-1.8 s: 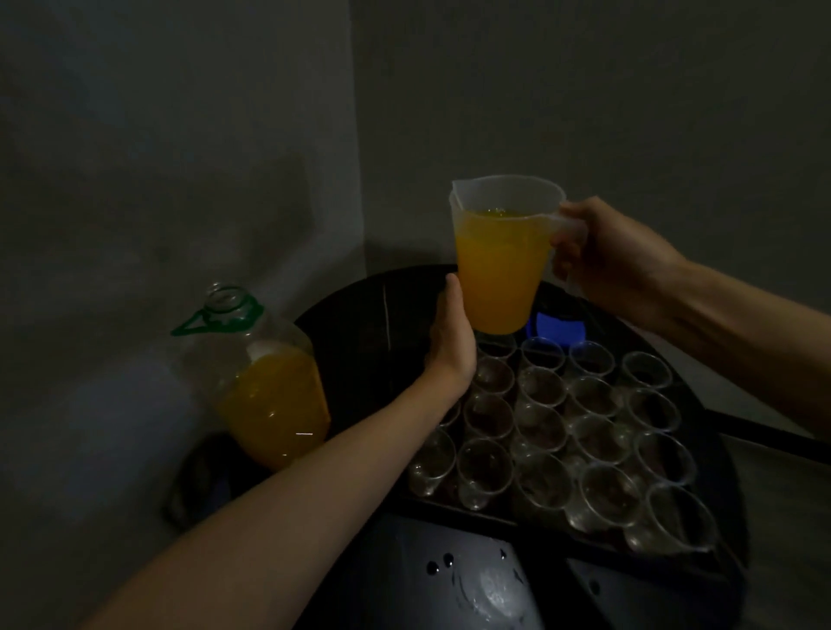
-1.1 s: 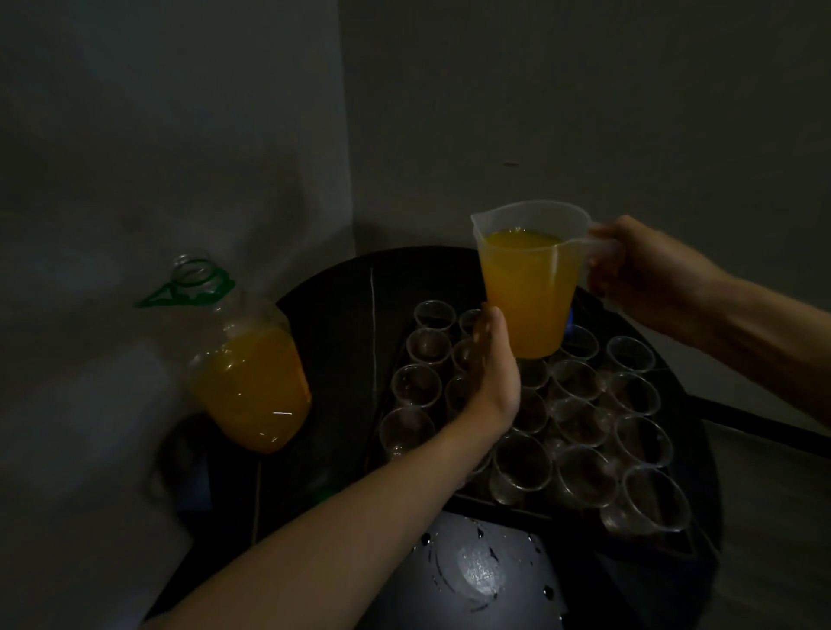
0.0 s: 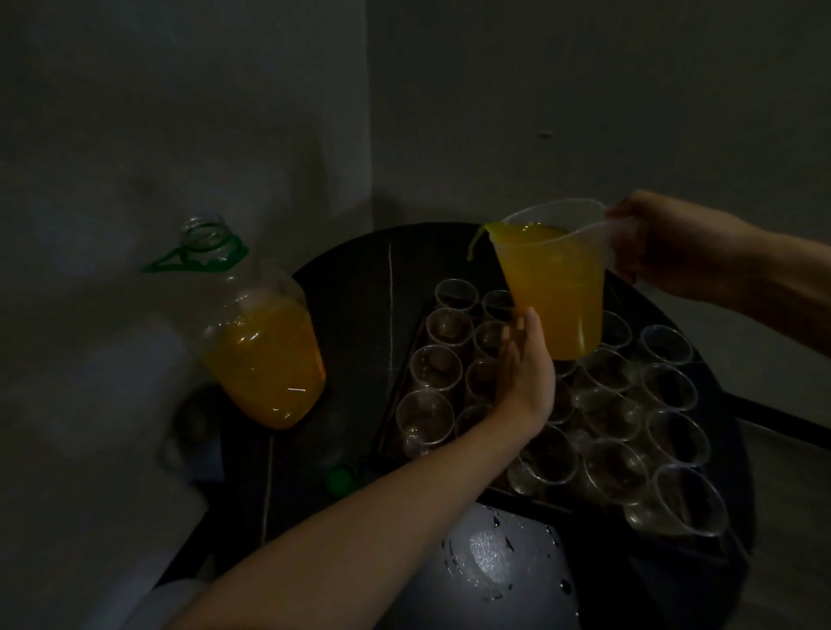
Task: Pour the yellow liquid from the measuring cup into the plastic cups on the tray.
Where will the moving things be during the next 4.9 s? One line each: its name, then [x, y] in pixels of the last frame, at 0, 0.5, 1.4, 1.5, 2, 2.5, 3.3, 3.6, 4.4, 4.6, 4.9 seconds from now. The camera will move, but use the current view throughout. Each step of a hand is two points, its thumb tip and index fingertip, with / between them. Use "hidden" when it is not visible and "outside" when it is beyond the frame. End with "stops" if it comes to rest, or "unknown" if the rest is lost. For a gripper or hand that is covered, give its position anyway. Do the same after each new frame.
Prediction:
clear plastic measuring jug: [553, 277] [559, 285] [557, 290] [558, 290] [557, 294] [564, 292] [565, 292] [563, 291] [557, 277] [560, 284] [561, 303]
left hand: [529, 306]/[523, 306] [540, 307]/[531, 309] [541, 315]/[532, 314] [539, 318]/[532, 315] [540, 318]/[533, 314] [545, 322]/[538, 317] [556, 313]/[541, 311] [550, 315]/[542, 310] [529, 307]/[529, 303] [531, 315]/[533, 308] [541, 330]/[532, 325]
right hand: [605, 211]/[626, 231] [606, 217]/[623, 234] [599, 221]/[617, 232] [598, 220]/[619, 233] [599, 224]/[622, 237] [602, 221]/[622, 238] [597, 221]/[617, 234] [597, 219]/[616, 232] [603, 206]/[617, 219] [609, 212]/[623, 228] [606, 228]/[630, 249]

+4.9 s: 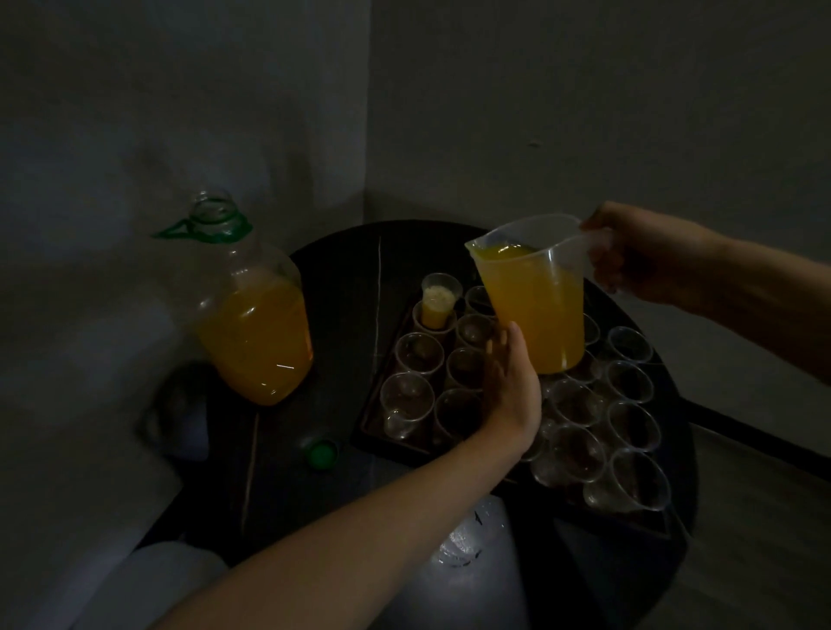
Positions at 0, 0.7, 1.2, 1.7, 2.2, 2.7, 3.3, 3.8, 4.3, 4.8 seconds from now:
clear plastic measuring jug: [535, 292] [535, 311] [536, 316] [536, 316] [534, 315] [534, 311] stops
left hand: [515, 314]/[509, 314] [518, 338]/[507, 329] [529, 338]/[514, 329] [532, 341]/[512, 328] [522, 341]/[509, 330] [524, 336]/[510, 326] [522, 331]/[509, 321] [521, 327]/[511, 323] [517, 336]/[510, 328] [525, 328]/[508, 324]
right hand: [578, 227]/[597, 245] [569, 245]/[588, 260] [569, 247]/[593, 262] [567, 244]/[589, 260] [566, 244]/[587, 260] [567, 241]/[584, 256] [569, 237]/[591, 249] [566, 233]/[589, 253] [567, 236]/[587, 249] [562, 235]/[582, 249]

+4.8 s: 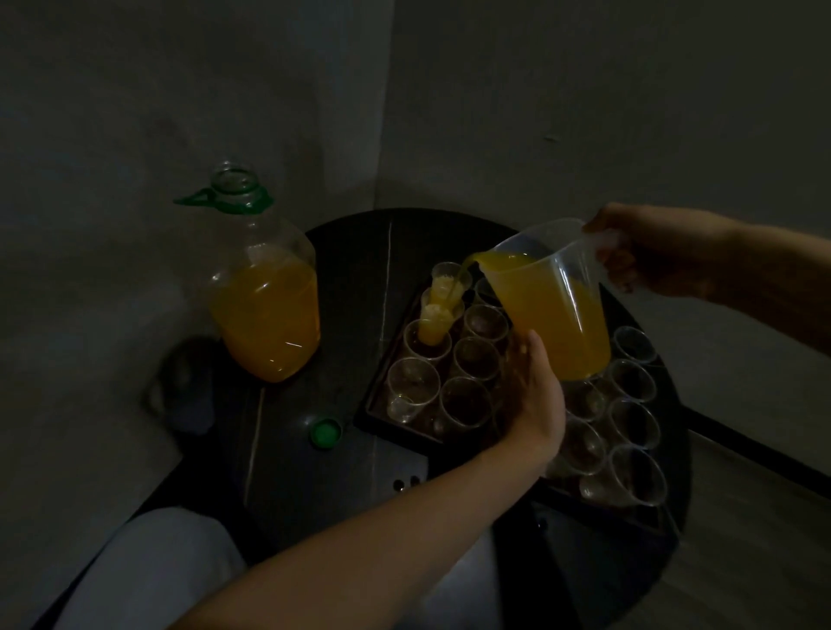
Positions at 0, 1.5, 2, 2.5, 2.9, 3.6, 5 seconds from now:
clear plastic measuring jug: [548, 297] [559, 293] [552, 314] [544, 334] [547, 340] [545, 341] [553, 341]
left hand: [539, 319]/[519, 315] [537, 324]/[532, 313] [543, 344]/[518, 329] [548, 372]/[513, 347] [546, 376]/[512, 349] [554, 382]/[520, 356] [559, 375]/[520, 355]
right hand: [581, 229]/[601, 243] [607, 221]/[622, 235] [604, 243]/[625, 252] [592, 261]/[610, 276] [584, 264]/[608, 283] stops

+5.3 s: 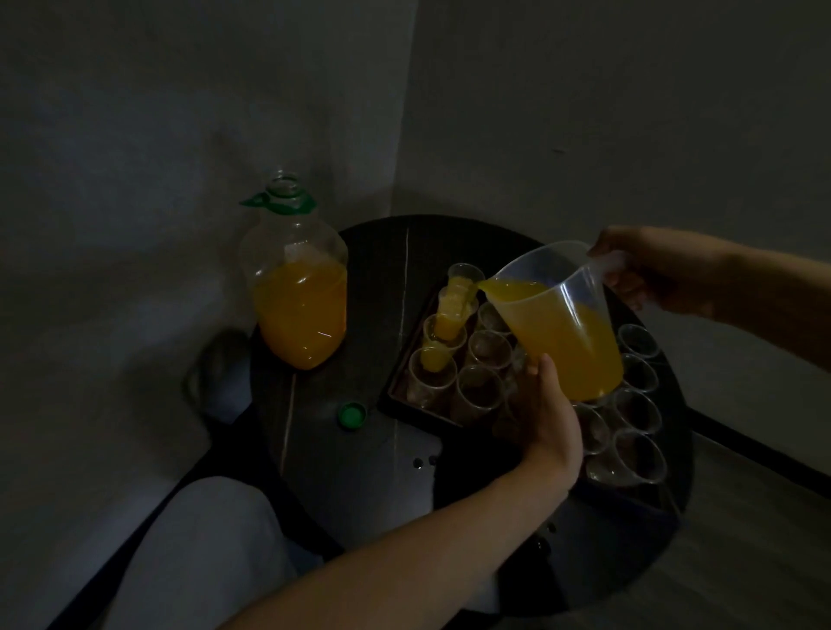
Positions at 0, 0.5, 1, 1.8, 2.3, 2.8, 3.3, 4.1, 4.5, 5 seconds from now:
clear plastic measuring jug: [557, 320] [560, 322] [562, 321] [559, 323] [560, 323] [559, 320] [557, 324] [542, 319] [545, 338] [544, 347]
left hand: [564, 351]/[535, 338] [573, 356]/[536, 341] [577, 357]/[544, 343] [571, 355]/[544, 343] [571, 356]/[541, 344] [571, 352]/[540, 343] [567, 357]/[533, 350] [541, 352]/[515, 337] [538, 375]/[516, 361] [551, 389]/[526, 367]
right hand: [587, 251]/[607, 272] [588, 255]/[601, 272] [588, 253]/[602, 269] [584, 255]/[605, 274] [582, 254]/[598, 270] [581, 253]/[597, 270] [578, 258]/[592, 276] [577, 253]/[590, 270] [576, 274]/[585, 290] [564, 279]/[578, 305]

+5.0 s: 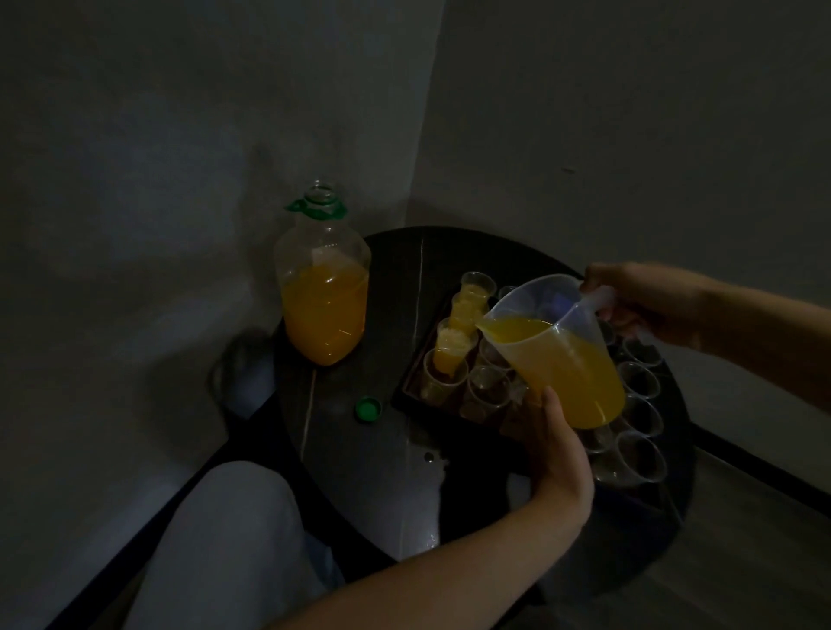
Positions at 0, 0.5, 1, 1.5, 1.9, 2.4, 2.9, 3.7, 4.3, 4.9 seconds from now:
clear plastic measuring jug: [554, 349] [557, 353] [557, 359] [558, 357] [560, 358] [560, 359] [562, 359] [558, 363] [576, 318] [607, 304]
left hand: [561, 386]/[537, 370] [552, 383]/[547, 395] [570, 397]/[533, 383] [573, 401]/[534, 383] [568, 397]/[540, 381] [577, 399]/[545, 381] [554, 396]/[541, 392] [564, 390]/[534, 385] [559, 326]/[528, 340] [577, 322]/[579, 330]
right hand: [575, 287]/[587, 311] [576, 294]/[582, 313] [575, 299]/[581, 319] [575, 297]/[583, 320] [580, 302]/[588, 319] [573, 300]/[581, 321] [577, 306]/[588, 323] [581, 307]/[589, 325] [624, 267]/[639, 277] [639, 251]/[640, 264]

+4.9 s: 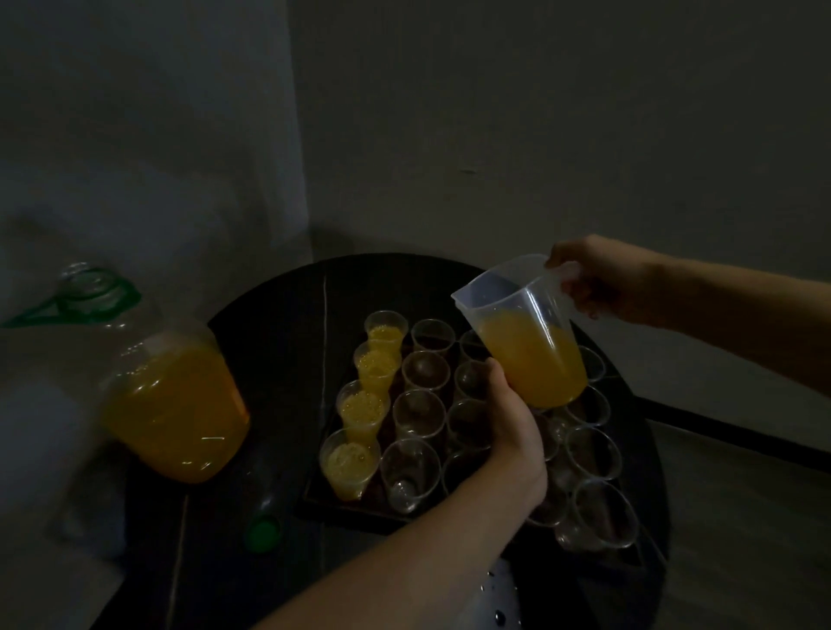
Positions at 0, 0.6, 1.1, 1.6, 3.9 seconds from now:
left hand: [494, 359]/[503, 362] [492, 351]/[509, 354] [489, 351]/[509, 352] [491, 357]/[508, 358] [493, 367]/[525, 360]
right hand: [544, 263]/[549, 277] [537, 256]/[546, 269] [528, 257]/[539, 268] [525, 261]/[535, 269] [518, 262]/[527, 273]

